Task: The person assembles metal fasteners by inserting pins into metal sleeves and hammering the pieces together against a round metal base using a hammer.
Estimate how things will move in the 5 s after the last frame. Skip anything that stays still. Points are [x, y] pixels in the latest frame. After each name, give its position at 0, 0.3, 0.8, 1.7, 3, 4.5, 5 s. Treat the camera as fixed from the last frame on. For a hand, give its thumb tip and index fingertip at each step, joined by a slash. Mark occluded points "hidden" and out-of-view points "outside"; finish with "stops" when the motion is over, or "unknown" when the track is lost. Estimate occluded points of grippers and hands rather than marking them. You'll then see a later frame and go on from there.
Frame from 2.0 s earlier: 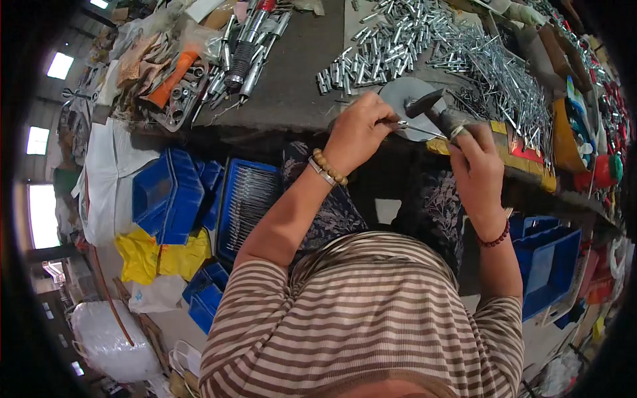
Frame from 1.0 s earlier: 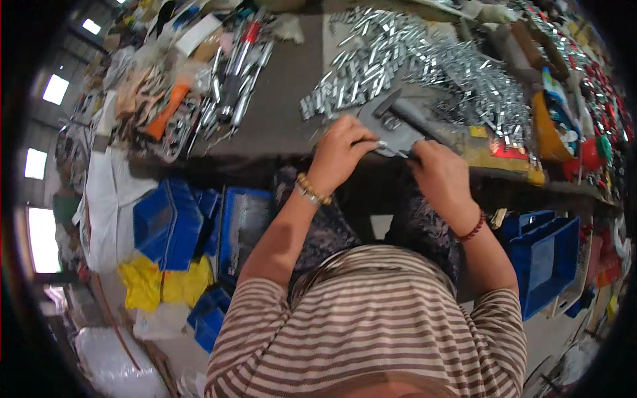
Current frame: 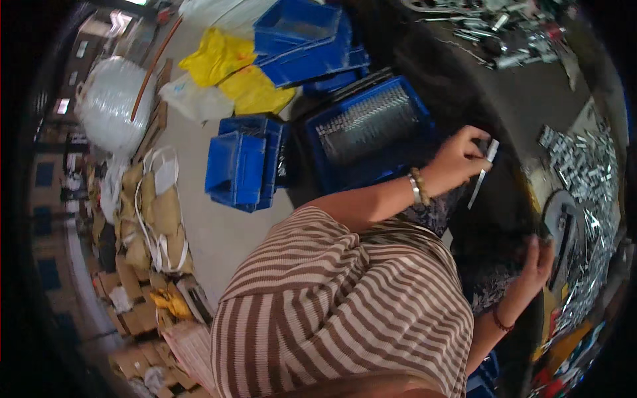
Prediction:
metal sleeve with pin fitted: [485, 170] [377, 142] [348, 130] hidden hidden hidden hidden
silver metal sleeve: hidden hidden hidden [533, 125] [544, 212] stops
thin metal pin: hidden hidden hidden hidden hidden [547, 225] [545, 238]
left hand: [488, 168]/[485, 140] [378, 134]/[369, 121] [352, 122]/[345, 113] [527, 143]/[551, 112] [541, 213]/[545, 208] stops
right hand: [532, 241]/[540, 232] [544, 239]/[550, 228] [544, 243]/[550, 234] [537, 268]/[538, 268] [567, 259]/[575, 256] [543, 238]/[549, 239] [563, 263]/[570, 261]

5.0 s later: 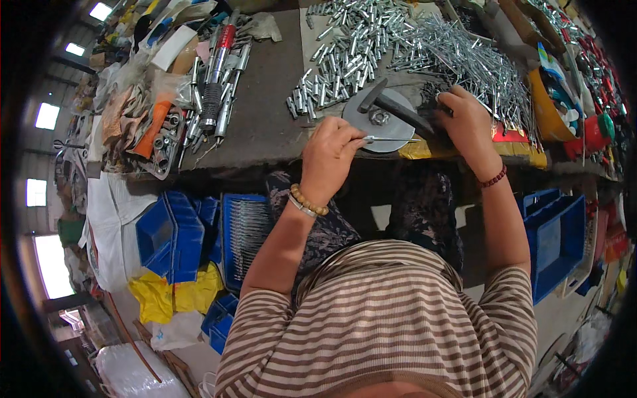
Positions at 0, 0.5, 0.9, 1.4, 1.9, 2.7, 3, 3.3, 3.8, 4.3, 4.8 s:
dark-handled hammer: [397, 109] [397, 109] [397, 109] [397, 109] [410, 118] [396, 118] [415, 121] stops
silver metal sleeve: [365, 138] [368, 138] [367, 136] [366, 130] [367, 136] [369, 135] [368, 134] [370, 137] [348, 146] [249, 254] hidden
thin metal pin: [392, 139] [390, 138] [377, 137] [387, 137] [396, 138] [389, 138] [389, 156] [388, 161] [363, 172] [268, 260] hidden
left hand: [361, 142]/[359, 137] [361, 142]/[360, 135] [359, 141]/[360, 135] [359, 138]/[359, 135] [363, 138]/[361, 133] [364, 140]/[362, 134] [353, 143]/[351, 123] [367, 150]/[353, 124] [353, 161]/[332, 141] [253, 250]/[246, 249] [246, 245]/[240, 244]
right hand: [441, 112]/[443, 100] [402, 126]/[406, 117] [385, 134]/[385, 126] [390, 136]/[382, 125] [428, 137]/[428, 121] [410, 141]/[407, 132] [401, 169]/[407, 157] [398, 174]/[403, 162] [373, 193]/[371, 176] [367, 207]/[363, 191] [394, 190]/[392, 178]

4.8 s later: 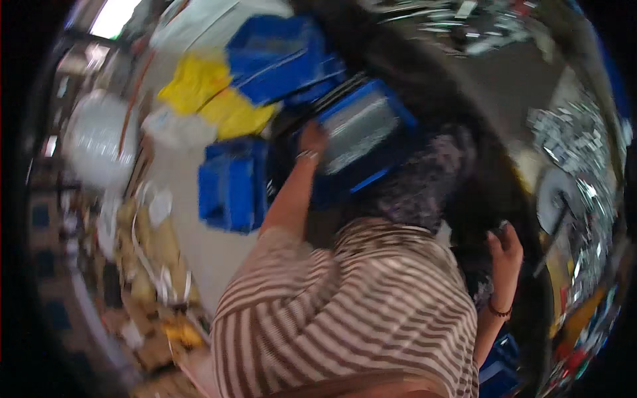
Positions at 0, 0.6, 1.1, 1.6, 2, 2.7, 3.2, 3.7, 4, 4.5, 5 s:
silver metal sleeve: hidden hidden [513, 114] [533, 175] [528, 177] [535, 191] stops
left hand: [323, 129]/[316, 123] [510, 128]/[523, 88] [510, 127]/[525, 111] [522, 176]/[536, 178] [525, 179]/[530, 173] [529, 193]/[534, 185] [531, 187]/[534, 182] [527, 188]/[530, 185] [529, 193]/[531, 188] [531, 189]/[533, 185] [531, 187]/[535, 185]
right hand: [495, 235]/[500, 226] [514, 256]/[511, 260] [573, 265]/[579, 263] [568, 255]/[574, 247] [572, 248]/[583, 241] [541, 225]/[546, 223] [543, 220]/[549, 220] [540, 218]/[546, 215] [565, 234]/[571, 233] [564, 225]/[570, 223] [545, 209]/[551, 204]

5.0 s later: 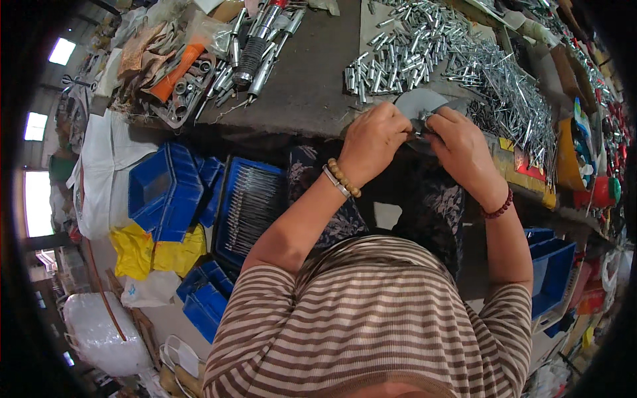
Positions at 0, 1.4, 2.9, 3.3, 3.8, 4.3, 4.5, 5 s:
dark-handled hammer: [451, 105] [451, 105] [457, 132] [454, 141] stops
silver metal sleeve: [412, 131] [401, 131] [413, 132] [410, 132] [397, 141] [259, 205] [240, 229] hidden
thin metal pin: [421, 136] hidden [438, 139] [422, 153] [403, 174] [278, 222] [258, 239] hidden
left hand: [403, 133]/[405, 128] [396, 133]/[397, 127] [402, 133]/[404, 127] [402, 135]/[407, 125] [392, 155]/[382, 127] [263, 207]/[251, 201] [247, 230]/[240, 230] [234, 220]/[224, 221]
right hand: [432, 137]/[433, 128] [421, 142]/[422, 136] [458, 151]/[459, 137] [435, 173]/[442, 164] [405, 190]/[406, 192] [382, 200]/[377, 196] [384, 203]/[380, 198] [385, 205]/[380, 200]

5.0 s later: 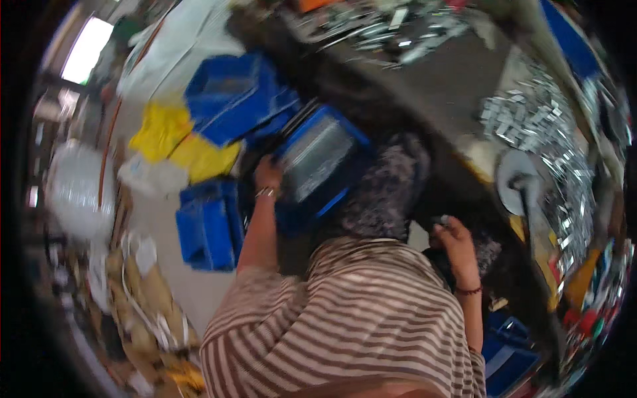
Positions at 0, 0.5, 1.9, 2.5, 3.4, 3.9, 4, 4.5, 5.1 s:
silver metal sleeve: hidden hidden [469, 102] [495, 137] [500, 186] [501, 189] [500, 189] [498, 188] [495, 187]
thin metal pin: hidden hidden hidden [588, 206] [509, 201] [507, 202] [507, 202] [506, 199] [505, 206]
left hand: [282, 158]/[271, 154] [480, 116]/[473, 91] [468, 111]/[468, 84] [496, 136]/[498, 120] [495, 183]/[497, 175] [496, 187]/[499, 180] [495, 187]/[498, 181] [491, 184]/[496, 180] [489, 184]/[493, 180]
right hand: [438, 229]/[435, 222] [444, 231]/[443, 229] [575, 192]/[582, 187] [585, 209]/[587, 210] [512, 215]/[518, 214] [512, 216]/[518, 213] [511, 216]/[518, 213] [512, 211]/[516, 208] [539, 228]/[547, 226]

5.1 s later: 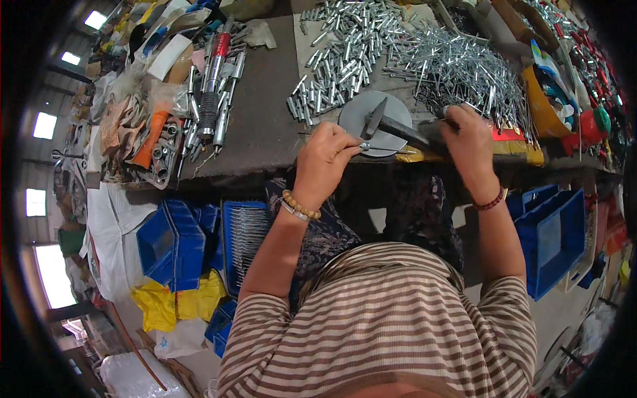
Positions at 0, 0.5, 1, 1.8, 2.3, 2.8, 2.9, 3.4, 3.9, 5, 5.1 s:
dark-handled hammer: [403, 131] [403, 131] [403, 131] [403, 131] [399, 132] [405, 128] [415, 124] [399, 121] [405, 124] stops
silver metal sleeve: [361, 146] [364, 146] [365, 144] [366, 144] [366, 143] [365, 144] [364, 145] [359, 145] [351, 141] [244, 263] [245, 270]
thin metal pin: [386, 149] [388, 150] [376, 145] [386, 146] [393, 147] [394, 141] [391, 141] [386, 146] [375, 159] [264, 269] [264, 275]
left hand: [354, 150]/[354, 144] [355, 150]/[356, 143] [358, 147]/[355, 142] [343, 148]/[346, 145] [359, 147]/[357, 142] [358, 150]/[356, 143] [356, 149]/[353, 143] [358, 151]/[353, 145] [349, 147]/[346, 132] [251, 260]/[242, 260] [249, 265]/[242, 266]
right hand: [443, 124]/[447, 115] [439, 112]/[443, 103] [383, 140]/[384, 133] [368, 150]/[366, 146] [419, 144]/[418, 127] [421, 145]/[420, 132] [423, 149]/[422, 136] [410, 136]/[407, 115] [391, 174]/[401, 166] [360, 202]/[354, 194] [359, 202]/[353, 194]

